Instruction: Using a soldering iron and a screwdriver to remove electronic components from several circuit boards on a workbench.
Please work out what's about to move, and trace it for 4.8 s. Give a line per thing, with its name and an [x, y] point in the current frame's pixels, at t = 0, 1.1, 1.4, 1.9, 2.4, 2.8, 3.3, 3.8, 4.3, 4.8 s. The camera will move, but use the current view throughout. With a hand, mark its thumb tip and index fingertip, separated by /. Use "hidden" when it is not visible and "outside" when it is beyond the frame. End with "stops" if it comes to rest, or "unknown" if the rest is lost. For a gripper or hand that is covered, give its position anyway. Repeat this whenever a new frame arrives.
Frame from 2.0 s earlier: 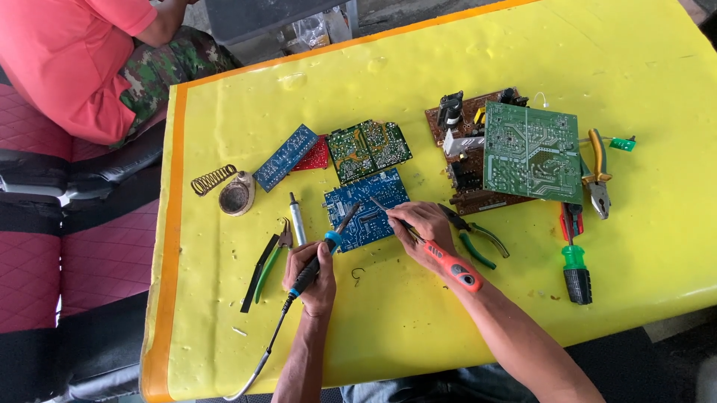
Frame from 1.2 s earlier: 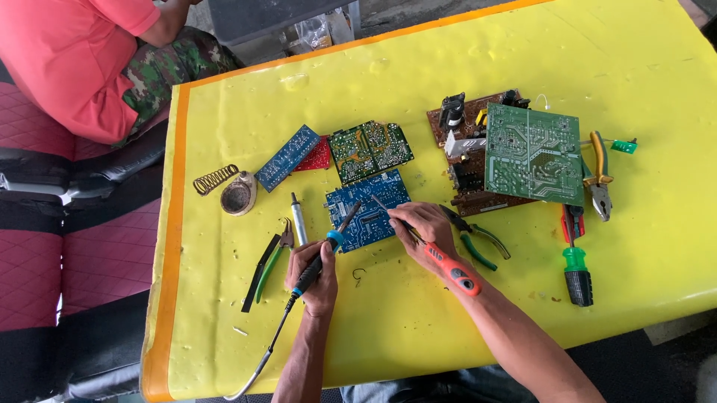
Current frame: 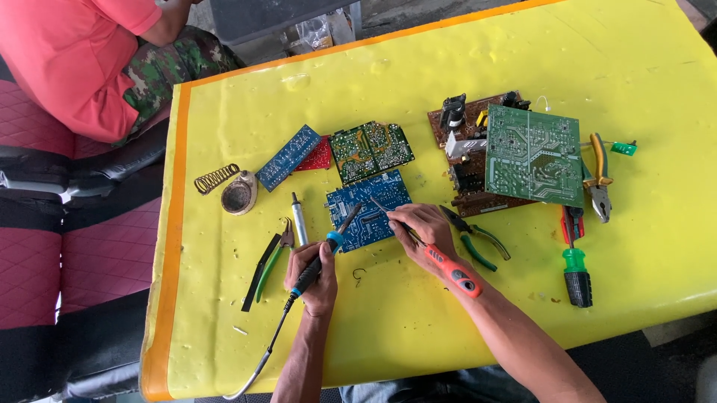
blue and black soldering iron: [326, 252] [319, 253] [310, 260] [309, 260] [313, 257] stops
left hand: [323, 246]/[322, 246] [316, 246]/[315, 250] [303, 252]/[305, 258] [302, 253]/[305, 259] [306, 251]/[309, 255] stops
right hand: [393, 222]/[389, 218] [396, 219]/[392, 215] [397, 217]/[394, 214] [397, 218]/[394, 214] [396, 218]/[393, 214] [397, 218]/[393, 214] [399, 216]/[395, 213] [396, 218]/[393, 213] [400, 215]/[396, 211] [402, 214]/[400, 206]

